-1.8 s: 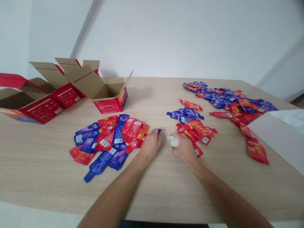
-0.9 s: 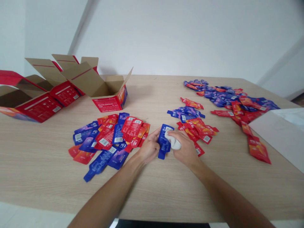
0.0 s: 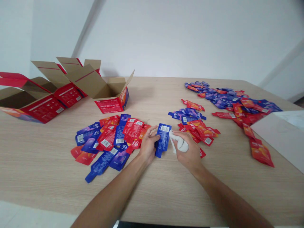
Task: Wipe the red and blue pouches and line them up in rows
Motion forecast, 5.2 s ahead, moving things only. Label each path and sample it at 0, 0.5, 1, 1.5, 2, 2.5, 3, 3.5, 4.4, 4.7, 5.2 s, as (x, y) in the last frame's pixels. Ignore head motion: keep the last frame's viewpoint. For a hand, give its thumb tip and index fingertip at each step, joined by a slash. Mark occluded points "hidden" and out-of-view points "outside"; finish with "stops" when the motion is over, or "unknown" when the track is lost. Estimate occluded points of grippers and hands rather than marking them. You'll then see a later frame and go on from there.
white wiping cloth: (180, 143) (172, 148) (172, 146) (165, 156) (174, 145) (181, 142) (181, 141) (181, 140) (173, 148) (167, 155) (168, 152)
blue pouch: (162, 139) (165, 141) (164, 143) (164, 139) (159, 131) (144, 130) (145, 132) stops
red pouch: (201, 153) (201, 153) (201, 153) (201, 153) (201, 153) (180, 138) (179, 160) (162, 140) (167, 138) (165, 136) (168, 139)
left hand: (161, 136)/(158, 126) (163, 133)/(168, 136) (163, 134)/(166, 131) (161, 132)/(167, 130) (162, 137)/(163, 126) (141, 134)/(143, 128) (175, 157)/(173, 149) (166, 139)/(163, 138) (161, 154)/(170, 128) (160, 135)/(164, 127) (160, 132)/(172, 131)
right hand: (176, 141)/(173, 134) (171, 149)/(164, 140) (177, 151)/(165, 139) (171, 161)/(156, 153) (178, 149)/(169, 142) (183, 146)/(179, 141) (181, 141)/(179, 139) (178, 137)/(178, 133) (178, 155)/(165, 142) (172, 160)/(158, 152) (174, 155)/(161, 146)

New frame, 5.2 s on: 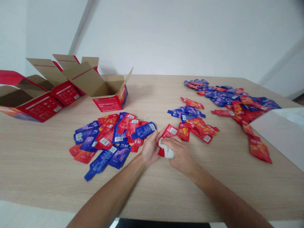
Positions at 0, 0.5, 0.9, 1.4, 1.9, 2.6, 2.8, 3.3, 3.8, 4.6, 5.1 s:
white wiping cloth: (167, 150) (171, 144) (177, 142) (171, 146) (172, 144) (175, 143) (182, 137) (172, 147) (174, 145) (176, 139) (180, 136)
blue pouch: (144, 130) (144, 130) (144, 130) (144, 130) (144, 130) (144, 130) (144, 130) (138, 122) (142, 130) stops
red pouch: (167, 137) (165, 140) (162, 135) (162, 140) (165, 142) (162, 128) (156, 129) (141, 125) (152, 132) stops
red pouch: (183, 132) (183, 132) (183, 132) (183, 132) (183, 132) (183, 132) (182, 128) (163, 139) (166, 138) (168, 138) (172, 144)
left hand: (159, 130)/(171, 129) (161, 131)/(170, 130) (161, 132)/(161, 128) (161, 131)/(165, 132) (164, 135)/(168, 133) (163, 132)/(164, 125) (157, 137)/(162, 128) (142, 134)/(145, 127) (168, 139)/(165, 137) (164, 151)/(168, 127) (167, 156)/(173, 131)
right hand: (173, 153)/(160, 144) (174, 148)/(165, 138) (173, 141)/(171, 135) (169, 147)/(166, 139) (176, 147)/(166, 137) (177, 146)/(170, 138) (183, 137)/(181, 134) (170, 145)/(168, 140) (172, 142)/(172, 142) (177, 144)/(170, 134) (180, 139)/(175, 130)

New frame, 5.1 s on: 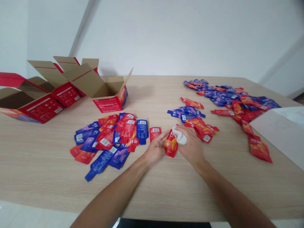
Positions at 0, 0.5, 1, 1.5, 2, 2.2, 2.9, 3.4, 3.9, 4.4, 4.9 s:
white wiping cloth: (180, 136) (169, 148) (175, 145) (170, 148) (171, 149) (170, 147) (171, 145) (178, 138) (192, 136) (179, 142) (187, 137)
blue pouch: (142, 130) (142, 130) (142, 130) (142, 130) (142, 130) (142, 130) (142, 130) (137, 123) (139, 128) stops
red pouch: (155, 134) (155, 134) (155, 134) (155, 134) (155, 134) (155, 134) (155, 134) (155, 134) (155, 134) (139, 131) (145, 135)
red pouch: (171, 143) (165, 132) (161, 135) (162, 134) (161, 134) (165, 137) (161, 131) (145, 128) (143, 138) (140, 150) (140, 150)
red pouch: (204, 134) (204, 134) (204, 134) (204, 134) (204, 134) (204, 134) (204, 134) (204, 134) (186, 137) (168, 140) (173, 147)
red pouch: (212, 129) (212, 129) (212, 129) (212, 129) (212, 129) (212, 129) (212, 129) (212, 129) (209, 127) (174, 132) (175, 135)
red pouch: hidden hidden hidden hidden hidden hidden hidden (192, 123) (192, 123) (176, 123) (179, 124)
left hand: (167, 156)/(173, 131) (161, 147)/(163, 125) (165, 137)/(162, 129) (161, 132)/(161, 125) (159, 130)/(163, 125) (163, 133)/(166, 129) (164, 140)/(167, 128) (151, 139)/(155, 128) (162, 145)/(170, 141) (153, 138)/(156, 137) (168, 148)/(166, 135)
right hand: (180, 139)/(175, 130) (172, 152)/(162, 143) (169, 144)/(168, 138) (172, 151)/(163, 141) (175, 153)/(163, 143) (175, 151)/(164, 141) (173, 148)/(166, 142) (180, 142)/(175, 137) (191, 132)/(195, 126) (177, 138)/(176, 132) (184, 132)/(184, 131)

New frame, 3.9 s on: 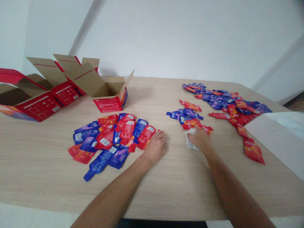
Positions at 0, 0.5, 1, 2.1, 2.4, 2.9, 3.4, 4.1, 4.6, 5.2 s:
white wiping cloth: (190, 137) (179, 143) (186, 138) (178, 138) (172, 143) (168, 148) (180, 139) (170, 147) (170, 146) (178, 140)
red pouch: (146, 136) (142, 131) (148, 134) stops
red pouch: (145, 138) (142, 149) stops
red pouch: (185, 138) (169, 140) (173, 147) (168, 136) (168, 136) (167, 130) (164, 132) (162, 130) (167, 132) (170, 140)
red pouch: (207, 129) (175, 133) (175, 136) (195, 133) stops
red pouch: (191, 124) (176, 124) (180, 126) stops
left hand: (162, 146)/(170, 142) (153, 139)/(155, 138) (167, 149)/(165, 135) (169, 154)/(172, 127) (167, 155)/(171, 129) (165, 151)/(166, 127) (161, 133)/(160, 127) (157, 130)/(165, 130) (165, 137)/(166, 130) (166, 135)/(171, 137)
right hand: (189, 133)/(193, 128) (177, 139)/(175, 133) (183, 133)/(184, 133) (176, 137)/(174, 131) (175, 145)/(166, 135) (171, 153)/(160, 144) (178, 136)/(177, 131) (172, 149)/(163, 140) (174, 149)/(164, 139) (178, 143)/(172, 133)

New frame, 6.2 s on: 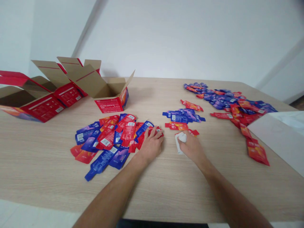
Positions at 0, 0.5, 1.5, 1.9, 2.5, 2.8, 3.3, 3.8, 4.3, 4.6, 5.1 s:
white wiping cloth: (181, 140) (179, 141) (172, 145) (169, 148) (169, 149) (180, 140) (175, 144) (176, 141) (178, 139) (171, 148) (179, 142)
red pouch: (154, 132) (143, 138) (143, 138) (143, 138) (143, 138) (143, 138) (143, 138) (143, 138) (143, 138) (143, 138) hidden
red pouch: (191, 133) (168, 137) (165, 135) (168, 131) (166, 131) (165, 133) (166, 135) (167, 136) (169, 143) (165, 132) (156, 132)
left hand: (160, 144)/(167, 142) (166, 143)/(170, 138) (163, 134)/(165, 125) (164, 154)/(167, 127) (164, 153)/(164, 126) (163, 134)/(162, 126) (166, 137)/(163, 132) (162, 135)/(163, 126) (168, 139)/(170, 131) (165, 136)/(166, 128) (157, 139)/(163, 133)
right hand: (179, 138)/(179, 136) (179, 138)/(178, 136) (174, 146)/(165, 140) (173, 151)/(162, 144) (172, 154)/(160, 145) (177, 139)/(176, 132) (170, 144)/(168, 137) (177, 147)/(169, 136) (178, 141)/(172, 132) (172, 151)/(164, 144) (176, 140)/(175, 133)

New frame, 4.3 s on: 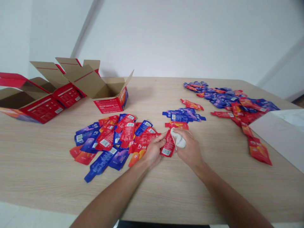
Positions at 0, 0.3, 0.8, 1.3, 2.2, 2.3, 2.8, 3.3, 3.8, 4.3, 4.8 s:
white wiping cloth: (178, 139) (171, 148) (180, 142) (180, 145) (169, 146) (174, 142) (182, 136) (182, 137) (176, 145) (173, 147) (172, 145)
red pouch: (168, 144) (164, 133) (156, 133) (140, 136) (147, 134) stops
red pouch: (179, 126) (179, 126) (177, 126) (170, 133) (165, 132) (166, 133) (171, 142) (170, 139) (164, 132) (165, 137) (168, 138)
left hand: (168, 140)/(170, 131) (165, 136)/(166, 128) (157, 139)/(163, 133) (159, 138)/(165, 131) (166, 150)/(166, 126) (167, 153)/(168, 126) (168, 159)/(175, 132) (169, 157)/(173, 131) (161, 136)/(162, 124) (165, 135)/(164, 131) (167, 141)/(166, 128)
right hand: (178, 142)/(173, 132) (172, 151)/(164, 144) (176, 140)/(176, 133) (179, 145)/(174, 142) (171, 146)/(164, 138) (176, 143)/(169, 135) (181, 141)/(175, 131) (181, 141)/(175, 130) (174, 146)/(170, 137) (170, 147)/(166, 139) (175, 147)/(167, 138)

